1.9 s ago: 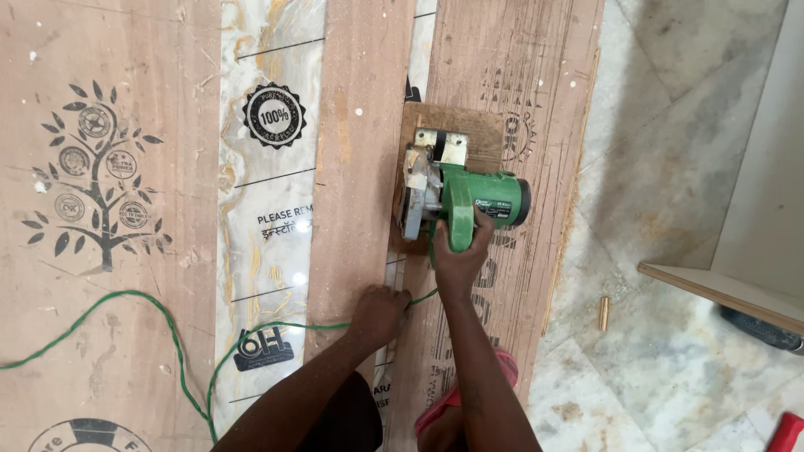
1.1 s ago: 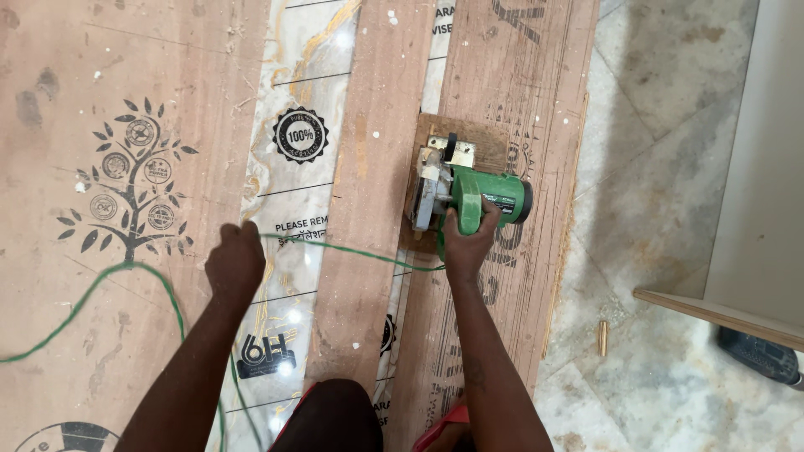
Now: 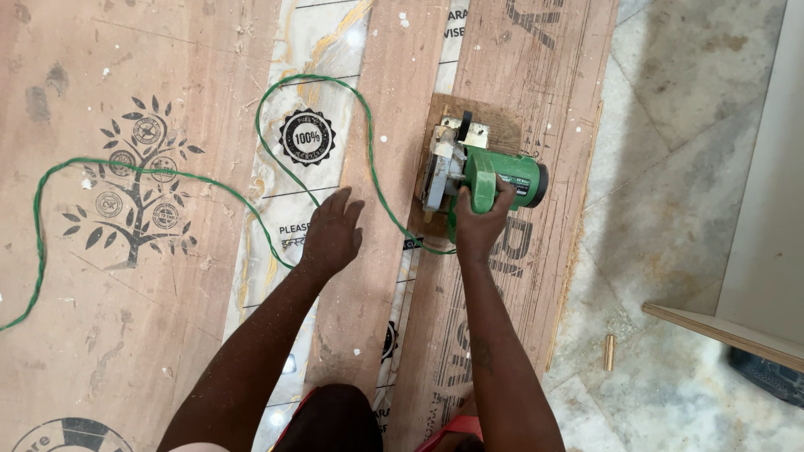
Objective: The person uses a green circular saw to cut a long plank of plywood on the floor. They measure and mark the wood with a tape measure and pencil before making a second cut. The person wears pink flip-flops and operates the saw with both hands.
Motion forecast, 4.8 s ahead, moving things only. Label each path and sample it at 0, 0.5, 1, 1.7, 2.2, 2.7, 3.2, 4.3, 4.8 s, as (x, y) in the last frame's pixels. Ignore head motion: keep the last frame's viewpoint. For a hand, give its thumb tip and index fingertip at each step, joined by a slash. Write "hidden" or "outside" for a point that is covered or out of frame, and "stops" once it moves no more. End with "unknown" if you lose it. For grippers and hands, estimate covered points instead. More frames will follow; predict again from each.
green circular saw: (480, 176) (481, 165) (485, 153) (488, 139) (490, 131) (493, 120) (496, 108) (500, 85) (502, 75)
left hand: (357, 232)/(359, 201) (373, 204)/(375, 173) (385, 175)/(389, 141) (389, 141)/(400, 111) (400, 143)/(408, 87) (398, 150)/(415, 80) (398, 145)/(414, 72) (397, 143)/(417, 66) (405, 90)/(415, 72)
right hand: (463, 188)/(491, 178) (465, 178)/(493, 168) (467, 168)/(495, 156) (469, 156)/(495, 145) (470, 145)/(498, 131) (472, 136)/(502, 123) (475, 126)/(504, 111) (481, 99)/(508, 85) (483, 89)/(510, 73)

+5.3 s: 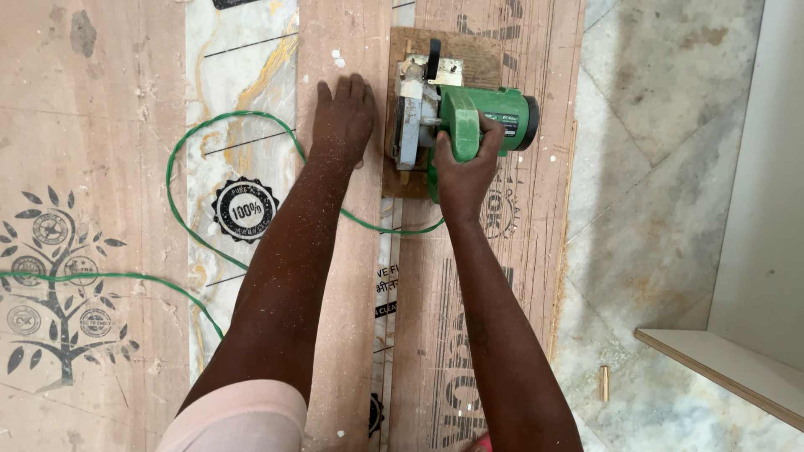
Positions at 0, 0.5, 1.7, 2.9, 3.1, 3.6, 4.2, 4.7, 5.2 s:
green circular saw: (461, 118) (461, 101) (466, 69) (467, 37) (468, 32) (470, 17) outside outside outside
left hand: (351, 162)/(361, 85) (370, 105)/(370, 68) (368, 98)/(373, 58) (364, 105)/(371, 58) (364, 107)/(371, 58) (364, 107)/(372, 59) (367, 103)/(371, 61) (363, 110)/(371, 59) (364, 98)/(375, 41)
right hand: (441, 133)/(471, 114) (442, 118)/(473, 98) (445, 88)/(476, 67) (447, 58)/(479, 33) (447, 52)/(479, 29) (447, 40)/(481, 14) (445, 26)/outside (444, 28)/outside (446, 9)/outside

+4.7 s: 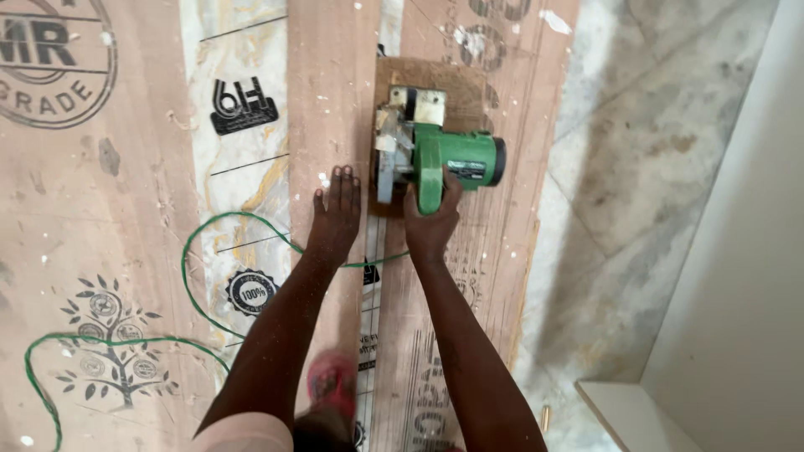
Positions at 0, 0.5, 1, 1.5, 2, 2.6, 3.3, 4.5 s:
green circular saw: (433, 151) (429, 152) (432, 151) (433, 134) (435, 118) (440, 95) (445, 65) (449, 8)
green power cord: (211, 220) (211, 220) (211, 220) (209, 223) (228, 167) (256, 102) (274, 79) (261, 90)
left hand: (347, 221)/(353, 183) (347, 213)/(355, 174) (343, 263)/(350, 184) (362, 255)/(375, 240) (294, 169)/(299, 156) (313, 133)/(328, 40) (324, 101)/(340, 7) (329, 105)/(339, 8)
right hand: (409, 188)/(442, 168) (409, 182)/(442, 164) (413, 177)/(442, 159) (414, 157)/(444, 141) (416, 141)/(446, 122) (418, 118)/(449, 98) (422, 90)/(455, 71) (425, 39)/(458, 15)

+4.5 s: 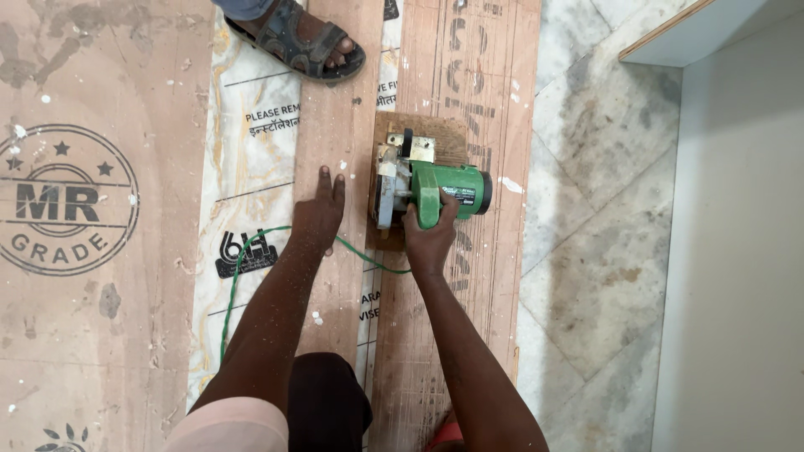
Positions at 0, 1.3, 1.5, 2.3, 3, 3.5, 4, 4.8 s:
green circular saw: (427, 186) (430, 142) (431, 135) (434, 110) (435, 91) (432, 68) (435, 64) (437, 37)
green power cord: (261, 232) (260, 243) (260, 245) (268, 225) (261, 182) (263, 181) (260, 181) (169, 22)
left hand: (324, 248)/(336, 175) (321, 215)/(337, 170) (321, 216)/(338, 170) (335, 179)/(326, 170) (340, 138)/(335, 116) (340, 137)/(342, 119) (309, 138)/(326, 133) (234, 15)/outside
right hand: (409, 207)/(435, 190) (414, 158)/(438, 144) (415, 153)/(439, 139) (417, 129)/(441, 113) (421, 107)/(445, 91) (420, 94)/(444, 78) (422, 91)/(445, 75) (424, 66)/(448, 47)

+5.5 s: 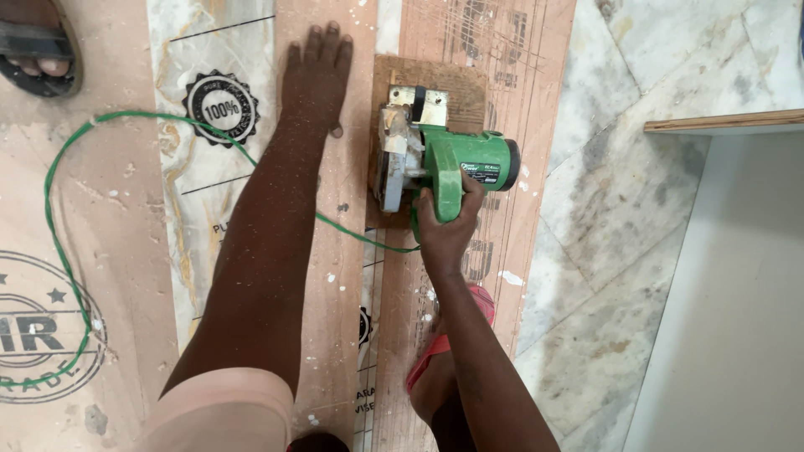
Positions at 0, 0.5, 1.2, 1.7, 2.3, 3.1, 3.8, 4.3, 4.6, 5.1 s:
green circular saw: (443, 156) (447, 136) (450, 108) (452, 88) (454, 65) (458, 33) (461, 1) outside outside outside
left hand: (335, 131)/(345, 32) (331, 123)/(348, 21) (334, 75)/(351, 18) (330, 123)/(351, 22) (331, 129)/(352, 15) (346, 51)/outside (346, 49)/outside (343, 49)/outside (343, 46)/outside (346, 44)/outside
right hand: (425, 191)/(454, 172) (426, 176)/(459, 154) (428, 147)/(460, 125) (431, 125)/(462, 102) (432, 99)/(466, 78) (434, 72)/(470, 47) (437, 41)/(472, 14) (440, 14)/outside outside outside

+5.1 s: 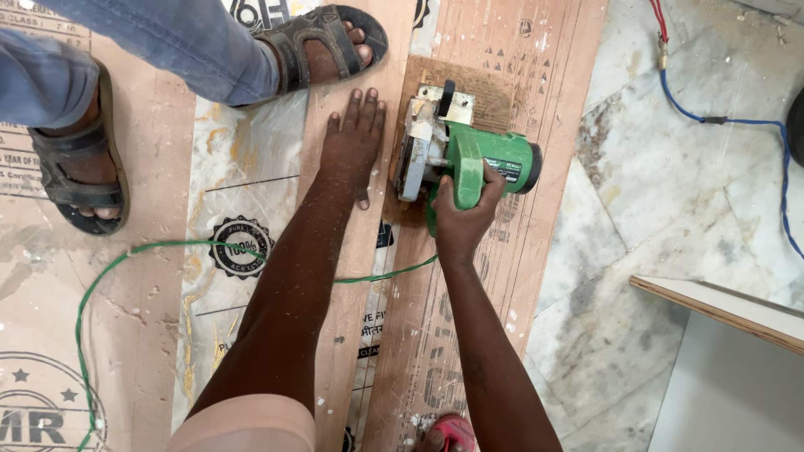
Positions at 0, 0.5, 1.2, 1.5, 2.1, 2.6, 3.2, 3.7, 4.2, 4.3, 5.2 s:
green circular saw: (466, 153) (468, 136) (470, 135) (470, 130) (468, 128) (471, 114) (475, 95) (477, 83) (480, 67) (478, 63) (479, 33)
left hand: (358, 198)/(379, 101) (359, 194)/(378, 100) (357, 203)/(378, 99) (364, 188)/(380, 94) (359, 206)/(377, 100) (360, 205)/(379, 101) (360, 199)/(378, 98) (365, 113)/(376, 96) (372, 106)/(388, 16) (379, 82)/(392, 11) (395, 52)/(398, 13)
right hand: (444, 178)/(475, 163) (446, 169)/(480, 152) (446, 162)/(478, 146) (448, 161)/(478, 147) (450, 154)/(479, 141) (452, 142)/(487, 118) (456, 120)/(490, 92) (460, 104)/(495, 78) (462, 93)/(496, 66) (462, 90)/(495, 63) (470, 56)/(503, 30)

